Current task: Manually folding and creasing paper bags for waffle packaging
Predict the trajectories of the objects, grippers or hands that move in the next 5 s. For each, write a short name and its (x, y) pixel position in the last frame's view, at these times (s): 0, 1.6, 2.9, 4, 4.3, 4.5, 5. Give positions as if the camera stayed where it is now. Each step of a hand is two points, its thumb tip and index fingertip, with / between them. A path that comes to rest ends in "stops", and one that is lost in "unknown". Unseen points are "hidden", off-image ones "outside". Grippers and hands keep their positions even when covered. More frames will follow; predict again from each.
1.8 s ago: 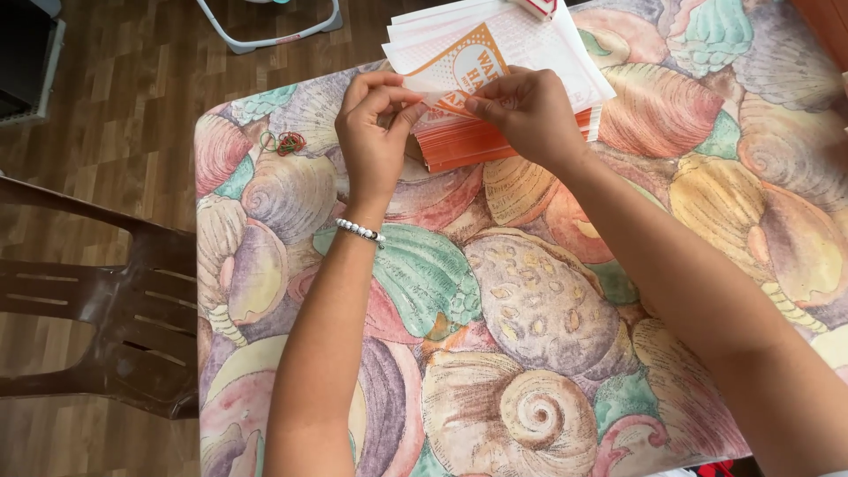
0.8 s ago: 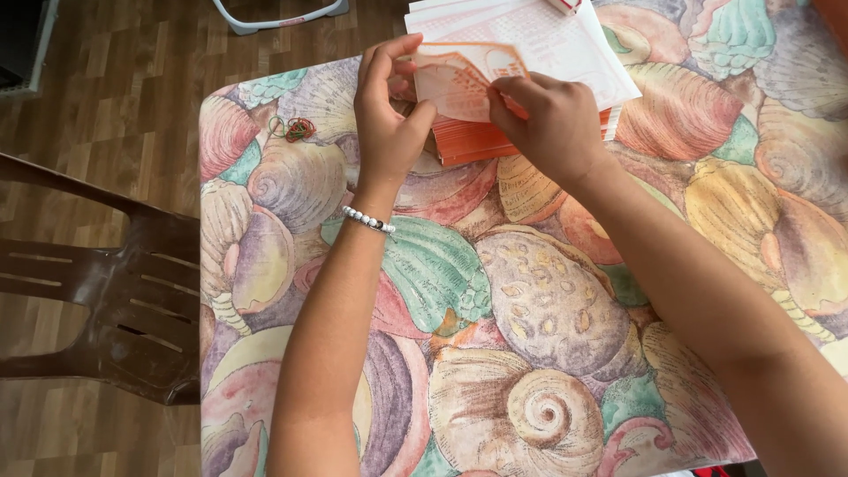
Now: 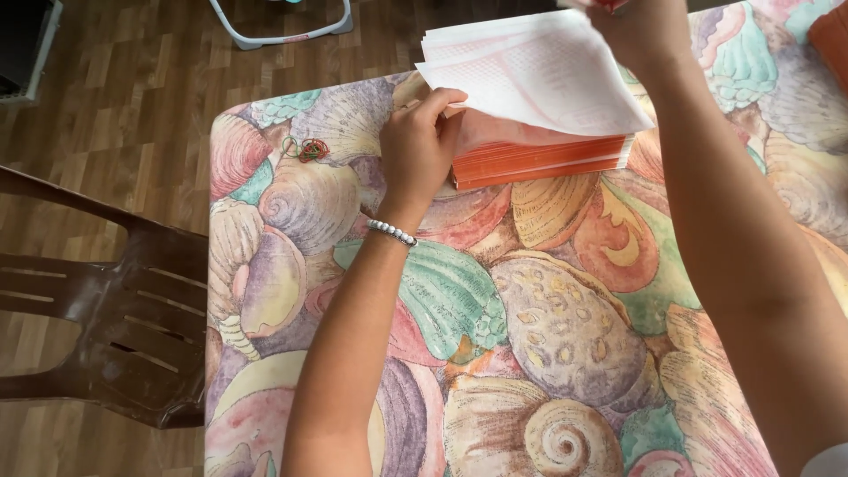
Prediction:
orange-and-white printed waffle bag paper: (530, 77) (513, 17) (681, 203) stops
small red-and-white stapler: (606, 4) hidden (631, 25) stops
left hand: (454, 110)/(464, 100) (400, 75)/(408, 61) (571, 209)/(575, 192) (576, 204)/(579, 184) (582, 205)/(582, 179) (581, 203)/(582, 177) (586, 209)/(582, 176)
right hand: (596, 8)/(607, 15) (625, 11)/outside (747, 206)/(776, 192) (736, 215)/(774, 190) (729, 218)/(766, 191) (732, 216)/(767, 192) (839, 246)/outside

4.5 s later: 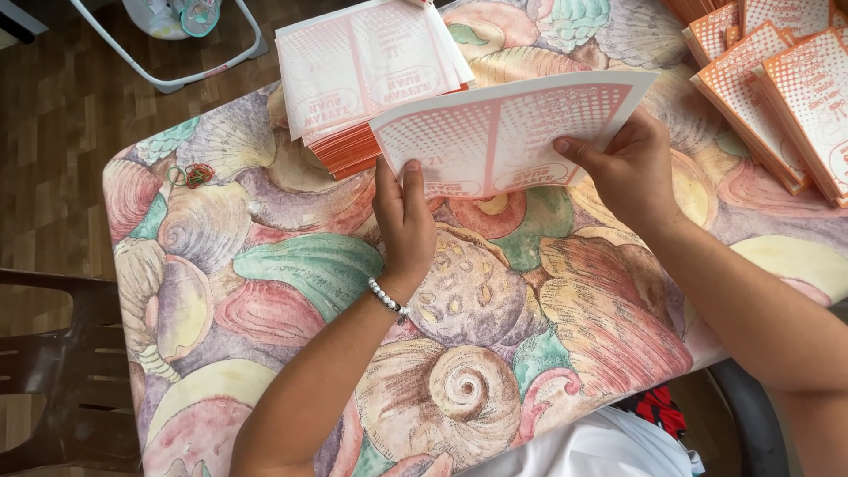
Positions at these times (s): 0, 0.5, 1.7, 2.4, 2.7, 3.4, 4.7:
orange-and-white printed waffle bag paper: (497, 139) (496, 143) (524, 289) stops
left hand: (411, 163)/(411, 140) (417, 167)/(411, 139) (441, 219)/(439, 199) (434, 230)/(439, 225) (435, 230)/(436, 227) (430, 237)/(440, 223) (439, 236)/(430, 242)
right hand: (553, 145)/(575, 116) (561, 148)/(651, 36) (491, 212)/(488, 217) (496, 216)/(484, 218) (499, 220)/(494, 215) (533, 233)/(497, 220) (537, 243)/(476, 227)

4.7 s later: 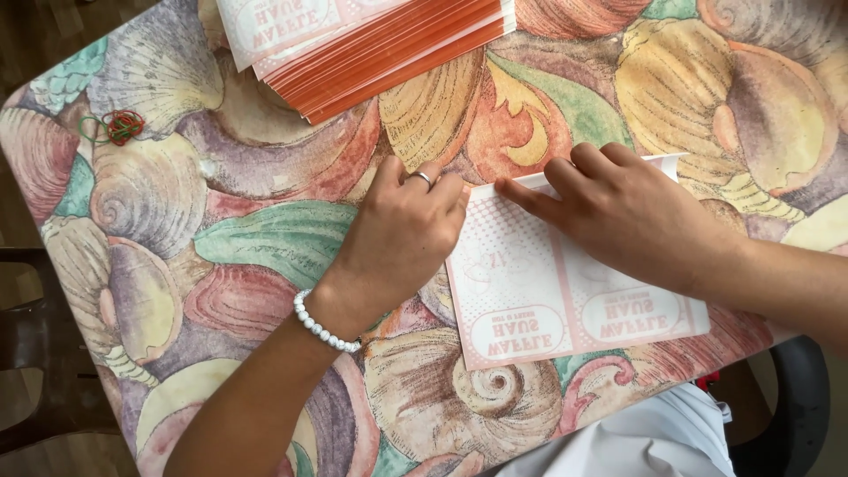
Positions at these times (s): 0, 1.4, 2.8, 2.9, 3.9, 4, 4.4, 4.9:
left hand: (457, 196)/(445, 204) (477, 236)/(494, 187) (463, 234)/(493, 196) (465, 236)/(500, 195) (483, 238)/(501, 193) (481, 238)/(496, 193) (479, 239)/(490, 195) (459, 224)/(482, 200)
right hand: (585, 197)/(505, 179) (607, 188)/(586, 171) (679, 179)/(661, 176) (676, 181)/(659, 177) (546, 207)/(532, 202) (551, 204)/(536, 201) (650, 190)/(644, 184) (610, 187)/(599, 187)

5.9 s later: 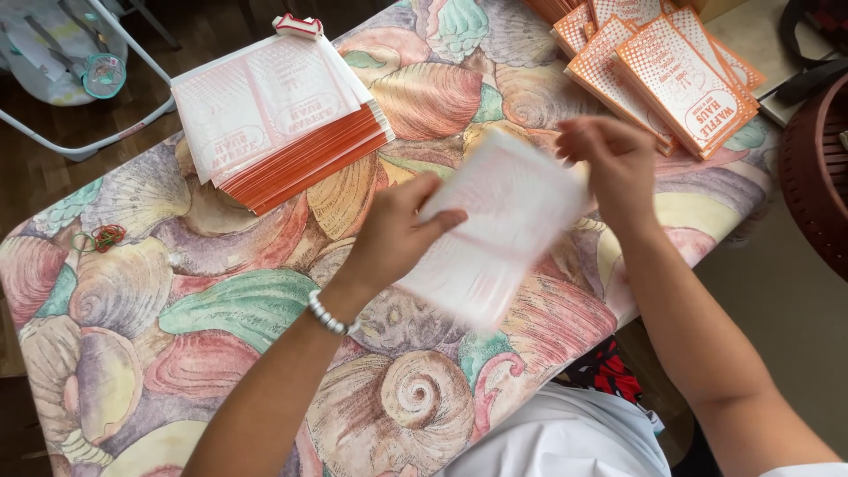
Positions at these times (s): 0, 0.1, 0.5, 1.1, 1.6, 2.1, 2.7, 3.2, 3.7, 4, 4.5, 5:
orange-and-white printed waffle bag paper: (490, 228) (483, 190) (434, 202) (411, 228) (430, 296) (435, 289) (438, 288) (439, 290) (439, 290) (441, 290) (446, 291) (451, 293)
left hand: (457, 221)/(445, 209) (426, 209)/(415, 189) (384, 216)/(382, 203) (390, 235)/(390, 246) (351, 268)/(341, 262) (376, 288)/(349, 252) (376, 287)/(347, 252) (376, 288)/(349, 251) (377, 288)/(350, 248) (377, 288)/(351, 247) (377, 291)/(351, 245) (377, 286)/(369, 229)
right hand: (576, 125)/(561, 130) (624, 98)/(584, 113) (619, 127)/(598, 114) (329, 160)/(345, 167) (353, 225)/(350, 223) (359, 235)/(355, 231) (360, 240)/(361, 241) (378, 244)/(384, 245) (380, 243)/(391, 247) (382, 243)/(393, 247) (376, 245)/(383, 248) (388, 238)/(388, 245)

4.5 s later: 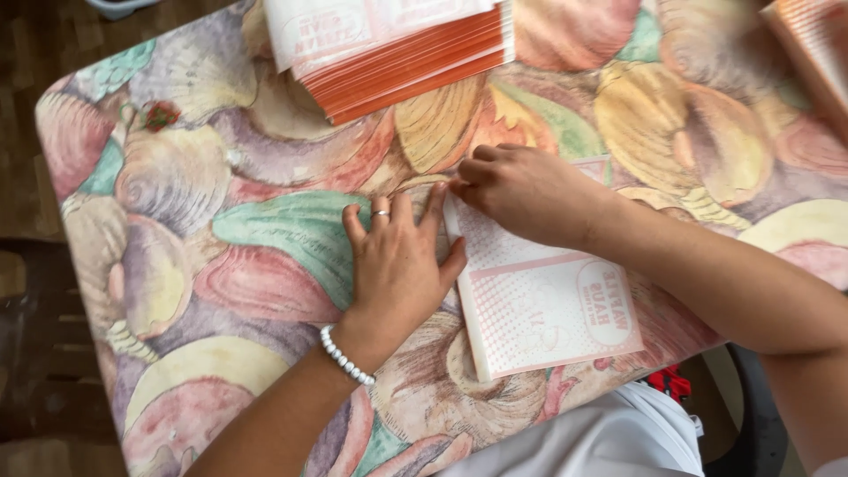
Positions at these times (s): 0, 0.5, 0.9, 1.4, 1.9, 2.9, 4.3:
left hand: (461, 247)/(439, 187) (467, 243)/(479, 175) (466, 238)/(474, 178) (464, 235)/(475, 180) (467, 237)/(486, 181) (486, 220)/(509, 174) (486, 220)/(465, 179)
right hand: (471, 193)/(477, 199) (489, 188)/(486, 197) (589, 158)/(567, 169) (588, 183)/(566, 175) (589, 185)/(562, 179) (585, 185)/(581, 182) (583, 174)/(574, 181)

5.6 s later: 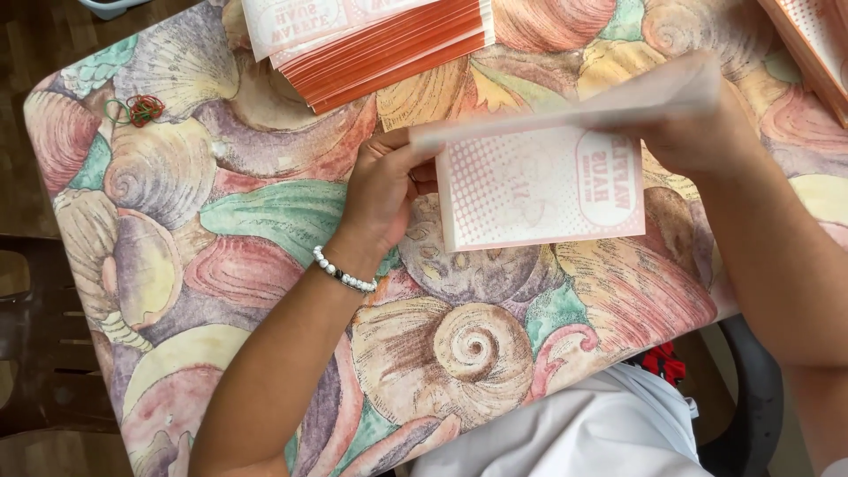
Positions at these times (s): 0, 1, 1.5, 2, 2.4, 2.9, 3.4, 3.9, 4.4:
orange-and-white printed waffle bag paper: (543, 162) (558, 135) (569, 137) (567, 155) (567, 155) (561, 164) (516, 195) (508, 183) (564, 182)
left hand: (437, 149)/(452, 130) (525, 110)/(507, 41) (518, 107)/(492, 100) (531, 132)/(500, 77) (528, 127)/(520, 99) (514, 114)/(506, 104) (508, 111)/(493, 91) (495, 105)/(478, 98) (524, 136)/(519, 115)
right hand: (592, 121)/(589, 104) (539, 123)/(548, 31) (559, 118)/(564, 84) (565, 136)/(559, 104) (564, 136)/(568, 110) (563, 141)/(567, 73) (588, 147)/(609, 125) (590, 189)/(591, 148) (594, 127)/(599, 116)

